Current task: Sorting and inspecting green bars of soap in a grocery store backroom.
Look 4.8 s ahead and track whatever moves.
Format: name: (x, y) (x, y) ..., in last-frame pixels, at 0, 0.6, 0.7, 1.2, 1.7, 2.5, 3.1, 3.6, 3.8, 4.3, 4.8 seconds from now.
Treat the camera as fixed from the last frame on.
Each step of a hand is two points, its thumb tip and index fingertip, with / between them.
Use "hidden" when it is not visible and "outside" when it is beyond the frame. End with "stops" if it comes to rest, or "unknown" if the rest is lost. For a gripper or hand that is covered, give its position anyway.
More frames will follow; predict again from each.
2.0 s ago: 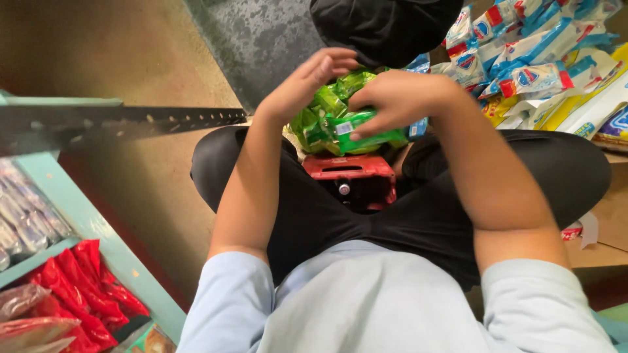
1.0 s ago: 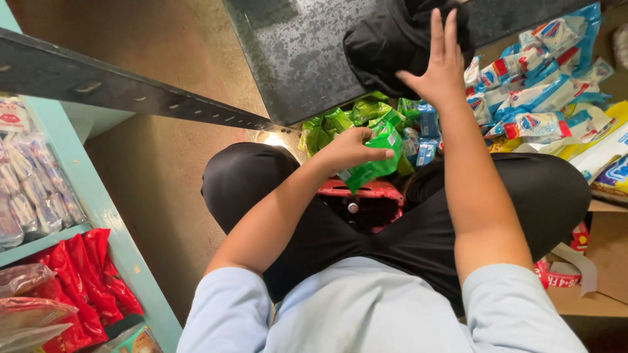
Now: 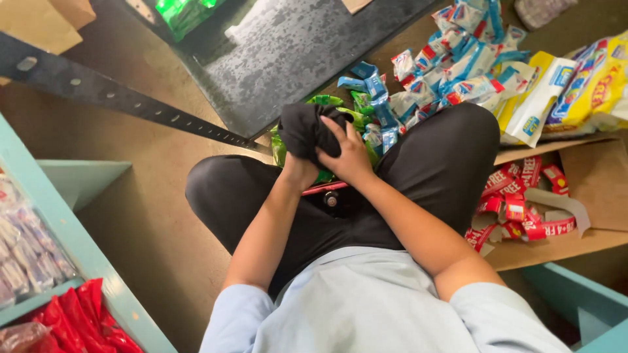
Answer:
green soap packet strip: (336, 147) (321, 161) (331, 154) (341, 144) (336, 142) (329, 139) (330, 133) (324, 124) (308, 118) hidden hidden
black cloth: (310, 130) (321, 115) (345, 104) (360, 102) (316, 134) (370, 116) (342, 172) (329, 179) (338, 162) (358, 102) (335, 122)
left hand: (302, 127)/(325, 119) (287, 132)/(318, 124) (308, 135)/(333, 128) (330, 129)/(348, 126) (316, 126)/(337, 120) (323, 123)/(317, 125) (338, 149)/(332, 109) (325, 144)/(316, 105) (300, 126)/(317, 106) (314, 125)/(337, 123) (309, 129)/(332, 128)
right hand: (316, 152)/(322, 116) (327, 142)/(340, 112) (345, 124)/(362, 101) (363, 121)/(373, 108) (326, 159)/(329, 128) (392, 109)/(400, 103) (355, 139)/(363, 112) (335, 152)/(332, 140) (368, 129)/(363, 124) (333, 159)/(327, 137) (331, 161)/(321, 148)

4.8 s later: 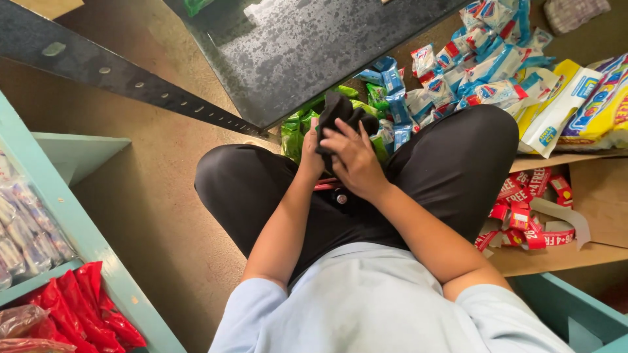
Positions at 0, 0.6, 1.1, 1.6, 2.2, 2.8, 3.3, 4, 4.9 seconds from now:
green soap packet strip: hidden (332, 133) (333, 135) (335, 137) (334, 135) (335, 137) (337, 139) hidden (308, 126)
black cloth: (341, 116) (339, 148) (340, 118) (339, 154) (339, 148) (342, 124) (341, 152) (346, 125) (336, 153)
left hand: (312, 124)/(335, 124) (321, 124)/(337, 126) (329, 128)/(334, 126) (325, 127)/(337, 131) (330, 127)/(335, 133) (322, 125)/(333, 132) (327, 126)/(336, 130) (310, 126)/(329, 122) (318, 124)/(324, 106)
right hand: (336, 156)/(326, 143) (350, 142)/(341, 131) (342, 147)/(333, 138) (351, 140)/(344, 131) (348, 143)/(342, 132) (339, 160)/(330, 153) (352, 136)/(345, 126) (325, 160)/(316, 145) (326, 143)/(324, 120)

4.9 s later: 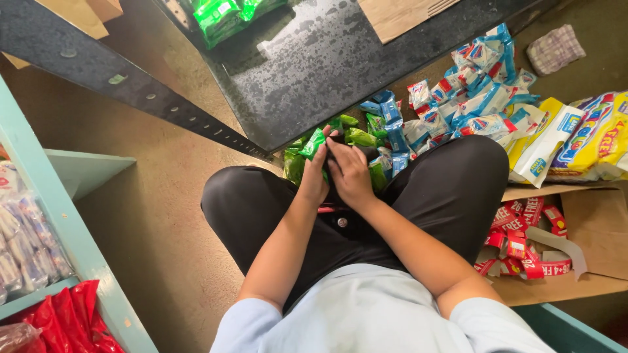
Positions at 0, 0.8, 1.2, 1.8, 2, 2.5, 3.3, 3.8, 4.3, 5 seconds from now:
green soap packet strip: (313, 145) (324, 126) (308, 137) (324, 128) (320, 129) (329, 139) (339, 138) (320, 139) (314, 140) (323, 138)
black cloth: (339, 172) (350, 155) (339, 151) (338, 170) (337, 179) (346, 179) (345, 179) (339, 184) (334, 180) (341, 186)
left hand: (323, 144)/(328, 127) (304, 141)/(337, 136) (304, 135)/(313, 123) (323, 143)/(328, 130) (317, 140)/(324, 127) (327, 140)/(335, 132) (342, 146)/(346, 135) (313, 140)/(326, 128) (307, 140)/(318, 123) (320, 147)/(329, 132)
right hand: (330, 162)/(328, 140) (322, 159)/(314, 142) (326, 175)/(315, 161) (322, 143)/(325, 130) (316, 150)/(322, 132) (342, 133)/(350, 126) (352, 133)/(351, 130) (334, 147)/(335, 138) (330, 151)/(333, 137) (338, 158)/(338, 147)

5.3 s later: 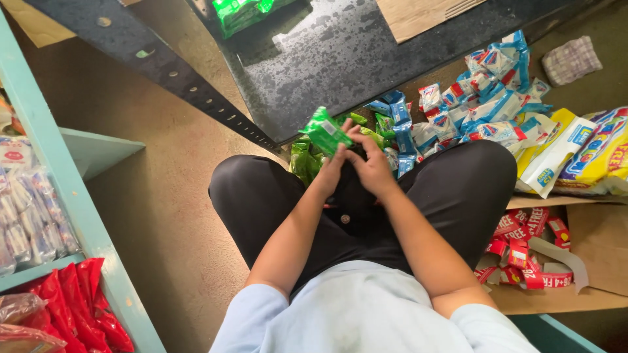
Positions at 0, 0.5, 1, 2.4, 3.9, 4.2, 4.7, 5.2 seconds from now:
green soap packet strip: (326, 132) (324, 128) (325, 129) (331, 131) (343, 132) (343, 134) (333, 129) (338, 129)
black cloth: (351, 184) (349, 179) (350, 178) (356, 175) (357, 178) (352, 184) (360, 178) (371, 174)
left hand: (348, 147)/(353, 122) (312, 130)/(353, 115) (313, 128)/(356, 117) (315, 127)/(357, 117) (349, 144)/(352, 127) (339, 131)/(353, 123) (331, 128)/(345, 118) (336, 131)/(350, 118)
right hand: (345, 153)/(351, 137) (347, 141)/(351, 134) (348, 138)/(352, 131) (357, 132)/(363, 125) (359, 144)/(359, 138) (352, 147)/(361, 133) (347, 140)/(356, 127) (345, 143)/(350, 134)

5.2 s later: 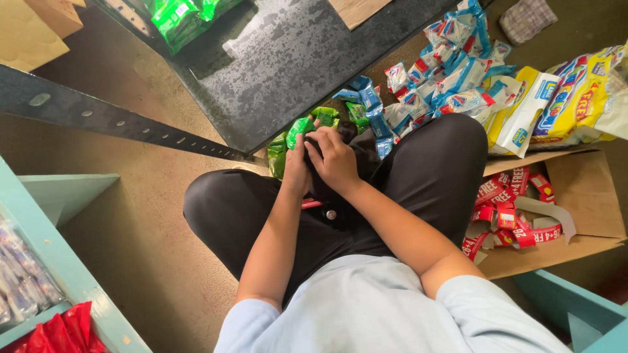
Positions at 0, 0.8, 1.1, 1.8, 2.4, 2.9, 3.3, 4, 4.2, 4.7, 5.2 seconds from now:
green soap packet strip: (299, 131) (301, 132) (300, 129) (301, 130) (303, 128) (307, 128) (306, 128) (315, 135) (296, 126) (300, 129) (299, 134)
black cloth: (339, 172) (335, 179) (335, 176) (334, 166) (335, 170) (331, 171) (327, 170) (339, 160) (317, 167) (318, 172) (322, 176)
left hand: (297, 134)/(311, 118) (288, 138)/(304, 118) (292, 140)/(309, 123) (292, 132)/(300, 114) (296, 131)/(307, 115) (292, 132)/(316, 124) (296, 134)/(311, 120) (319, 143)/(317, 131) (306, 138)/(302, 124) (304, 138)/(304, 128) (284, 129)/(294, 120)
right hand: (307, 145)/(311, 135) (309, 157)/(313, 145) (309, 150)/(309, 140) (310, 154)/(312, 143) (309, 154)/(318, 139) (312, 153)/(319, 138) (310, 150)/(321, 136) (353, 117)/(351, 122) (312, 140)/(315, 122) (313, 143)/(316, 124) (320, 153)/(321, 144)

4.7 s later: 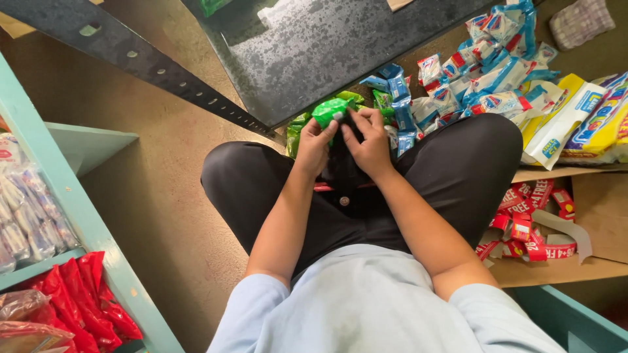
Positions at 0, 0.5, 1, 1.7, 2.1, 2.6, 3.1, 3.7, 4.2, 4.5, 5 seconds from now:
green soap packet strip: (330, 112) (328, 117) (350, 119) (344, 116) (346, 122) (340, 123) (342, 118) (342, 115) (346, 118) stops
black cloth: (343, 157) (346, 162) (353, 166) (354, 155) (353, 161) (359, 162) (353, 156) (355, 158) (360, 156) (359, 155) (356, 160)
left hand: (332, 122)/(334, 111) (314, 110)/(324, 102) (342, 121)/(340, 140) (318, 121)/(358, 121) (327, 129)/(355, 123) (337, 139)/(355, 137) (307, 121)/(350, 113) (310, 120)/(349, 115) (310, 118)/(351, 109) (307, 118)/(346, 110) (350, 125)/(358, 123)
right hand: (342, 128)/(348, 108) (346, 139)/(349, 129) (359, 131)/(358, 124) (346, 128)/(354, 121) (351, 124)/(355, 115) (339, 139)/(342, 127) (358, 118)/(367, 112) (335, 145)/(337, 134) (374, 114)/(381, 108) (373, 117)/(369, 106) (363, 119)/(359, 120)

